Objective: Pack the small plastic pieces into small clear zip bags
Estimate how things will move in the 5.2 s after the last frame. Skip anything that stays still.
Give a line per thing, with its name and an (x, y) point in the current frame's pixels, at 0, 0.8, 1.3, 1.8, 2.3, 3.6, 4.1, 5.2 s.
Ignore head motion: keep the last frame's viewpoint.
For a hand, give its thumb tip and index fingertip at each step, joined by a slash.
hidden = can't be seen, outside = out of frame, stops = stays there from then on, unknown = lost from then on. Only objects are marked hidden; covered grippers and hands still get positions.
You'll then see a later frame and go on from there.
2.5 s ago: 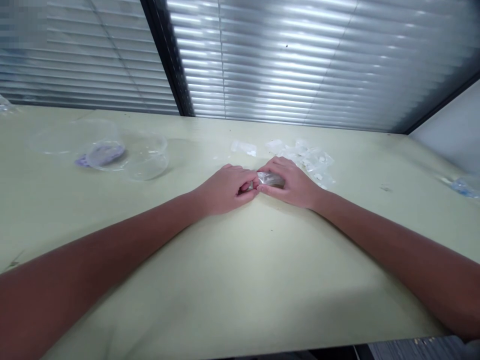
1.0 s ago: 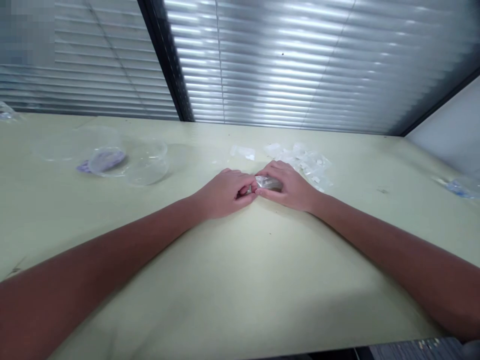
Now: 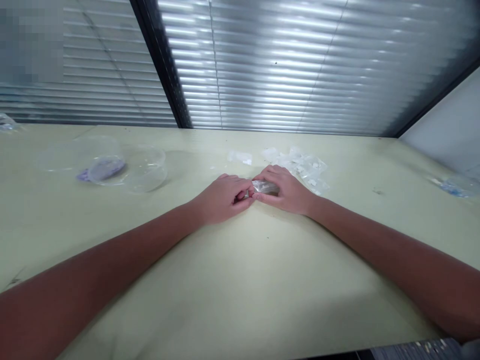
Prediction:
small clear plastic bag: (264, 187) (264, 188) (266, 187) (266, 187) (266, 187) (265, 188) (270, 179) (268, 179)
left hand: (253, 198)/(245, 202) (254, 198)/(246, 202) (253, 198)/(247, 202) (253, 198)/(247, 202) (253, 199)/(247, 202) (253, 198)/(247, 201) (233, 170)/(232, 172) (243, 192)/(251, 194)
right hand: (255, 197)/(254, 187) (255, 197)/(255, 187) (256, 197)/(256, 188) (255, 196)/(256, 188) (256, 197)/(256, 188) (256, 196)/(255, 187) (260, 184)/(261, 172) (259, 186)/(260, 175)

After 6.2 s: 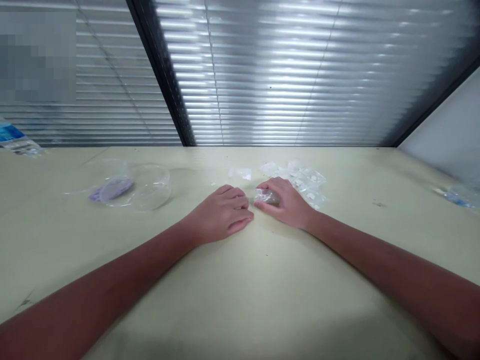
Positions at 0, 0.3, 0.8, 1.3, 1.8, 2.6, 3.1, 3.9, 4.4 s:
small clear plastic bag: (265, 197) (265, 197) (261, 197) (263, 197) (263, 197) (268, 189) (271, 190) (259, 191) (259, 189)
left hand: (249, 219)/(250, 222) (268, 259)/(261, 266) unknown
right hand: (256, 205)/(258, 193) (255, 205)/(257, 193) (252, 206)/(255, 194) (252, 205)/(255, 192) (253, 205)/(255, 191) (258, 197)/(258, 179) (266, 194)/(259, 178) (259, 198)/(250, 185) (264, 198)/(252, 180)

